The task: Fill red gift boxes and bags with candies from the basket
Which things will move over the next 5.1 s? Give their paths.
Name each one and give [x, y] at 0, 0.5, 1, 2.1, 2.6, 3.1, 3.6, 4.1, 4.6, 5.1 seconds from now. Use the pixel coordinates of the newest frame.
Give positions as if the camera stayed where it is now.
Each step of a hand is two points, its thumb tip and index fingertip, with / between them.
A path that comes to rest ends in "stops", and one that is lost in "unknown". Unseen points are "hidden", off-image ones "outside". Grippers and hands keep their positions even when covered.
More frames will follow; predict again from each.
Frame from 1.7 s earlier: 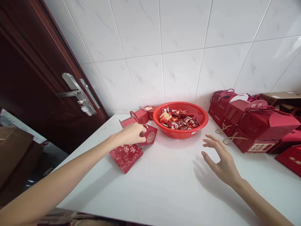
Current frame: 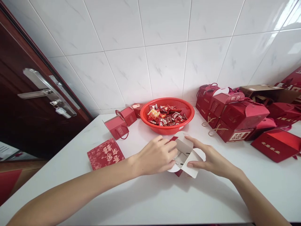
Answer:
red gift box with gold emblem and tan rope handles: [183, 158] [175, 155] [171, 150] stops
bunch of wrapped candies with a red and yellow packet: hidden hidden hidden [175, 108] [172, 104] [177, 105] [177, 107] [180, 103] stops
left hand: [174, 159]/[171, 155] [171, 157]/[172, 138] [161, 124]/[162, 124] [169, 115]/[169, 112] [168, 110]/[169, 105] [170, 111]/[171, 109] [171, 109]/[170, 112] [168, 106]/[168, 103] [169, 105]/[171, 104] [166, 128]/[172, 122]
right hand: [188, 163]/[183, 134] [181, 158]/[180, 134] [183, 127]/[180, 122] [175, 105]/[176, 104] [170, 108]/[172, 106] [172, 104]/[174, 102] [177, 98]/[175, 101] [178, 101]/[180, 101] [176, 101]/[179, 99] [176, 100]/[181, 99]

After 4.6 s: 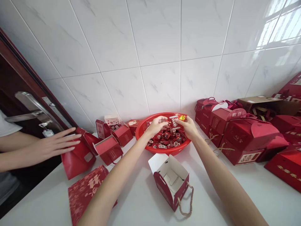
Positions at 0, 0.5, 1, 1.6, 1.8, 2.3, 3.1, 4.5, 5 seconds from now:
red gift box with gold emblem and tan rope handles: [171, 181] [171, 181] [171, 181] [171, 181] [171, 181] [171, 181] [174, 189] stops
bunch of wrapped candies with a red and yellow packet: [178, 120] [180, 119] [180, 119] [178, 119] [172, 119] [165, 147] [161, 165] [169, 184] [169, 184]
candy in a red and white wrapper: hidden hidden [161, 129] [161, 132] [161, 144] hidden hidden hidden hidden
left hand: [167, 123]/[170, 121] [165, 149]/[172, 140] [161, 135]/[167, 129] [160, 133]/[159, 133] [155, 148]/[160, 147] [163, 170]/[169, 167] [155, 198]/[167, 172] [155, 199]/[166, 158] [155, 200]/[167, 159]
right hand: [174, 119]/[177, 116] [174, 118]/[179, 116] [175, 118]/[179, 115] [173, 119]/[177, 115] [168, 124]/[171, 116] [159, 157]/[159, 143] [160, 167]/[162, 167] unknown

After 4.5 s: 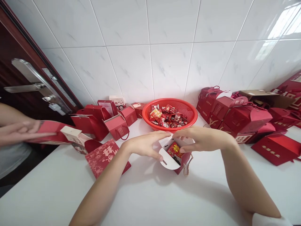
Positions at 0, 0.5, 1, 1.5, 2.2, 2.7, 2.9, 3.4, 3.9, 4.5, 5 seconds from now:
red gift box with gold emblem and tan rope handles: [177, 155] [177, 156] [181, 158] [181, 158] [180, 157] [176, 155] [176, 155] [179, 155] [178, 160] [251, 156] [258, 147]
left hand: [164, 162]/[172, 134] [165, 162]/[174, 135] [171, 166]/[181, 147] [179, 160]/[187, 152] [182, 158]/[182, 145] [178, 155]/[177, 142] [178, 155]/[178, 142] [171, 138]/[174, 131] [189, 150]/[187, 118] [191, 163]/[196, 134] [190, 160]/[194, 139]

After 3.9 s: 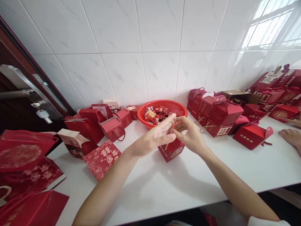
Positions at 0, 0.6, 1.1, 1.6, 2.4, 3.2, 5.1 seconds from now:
red gift box with gold emblem and tan rope handles: [171, 147] [227, 139] [235, 135] [230, 136] [233, 135] stops
small red gift box with dark red cord handles: [112, 129] [112, 129] [112, 129] [112, 129] hidden [170, 146] [167, 147]
left hand: [178, 135]/[176, 114] [180, 145]/[184, 125] [180, 144]/[183, 129] [171, 138]/[173, 126] unknown
right hand: [171, 130]/[173, 125] [243, 118]/[241, 114] [244, 122]/[244, 123] [235, 122]/[237, 123] [199, 118]/[198, 116] [178, 143]/[175, 140] [171, 107]/[171, 107]

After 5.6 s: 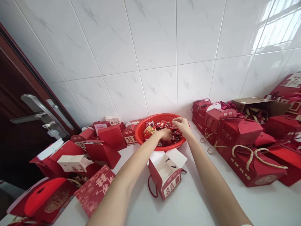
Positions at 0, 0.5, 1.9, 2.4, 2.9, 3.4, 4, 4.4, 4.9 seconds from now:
left hand: [170, 143]/[171, 139] [167, 129]/[167, 117] [151, 143]/[153, 140] [156, 147]/[157, 132] [161, 141]/[163, 135] [164, 135]/[163, 126] [164, 135]/[164, 123] [160, 133]/[160, 123] [157, 127]/[155, 121]
right hand: [172, 122]/[172, 122] [164, 126]/[166, 126] [170, 126]/[171, 124] [169, 125]/[171, 124] [169, 123]/[172, 122] [167, 125]/[169, 124] [168, 124]/[170, 123] [170, 122]/[172, 117] [170, 124]/[174, 121]

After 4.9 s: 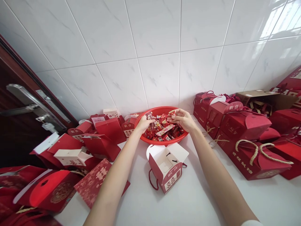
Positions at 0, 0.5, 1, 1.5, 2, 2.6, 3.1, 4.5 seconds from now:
bunch of red-wrapped candies: [171, 117] [167, 120] [168, 120] [180, 114] [178, 114] stops
candy in a dark red and cream wrapper: hidden hidden hidden hidden hidden hidden [166, 125] [164, 165]
left hand: [157, 120]/[155, 114] [166, 119]/[157, 105] [166, 117]/[161, 105] [174, 135]/[177, 134] [157, 123]/[161, 121] [168, 133]/[168, 133] [163, 129]/[167, 128] [165, 145]/[167, 141]
right hand: [171, 117]/[176, 114] [167, 123]/[171, 119] [167, 124]/[168, 118] [180, 110]/[180, 109] [178, 112]/[180, 109] [176, 113]/[179, 109] [177, 113]/[179, 109] [174, 112]/[176, 112]

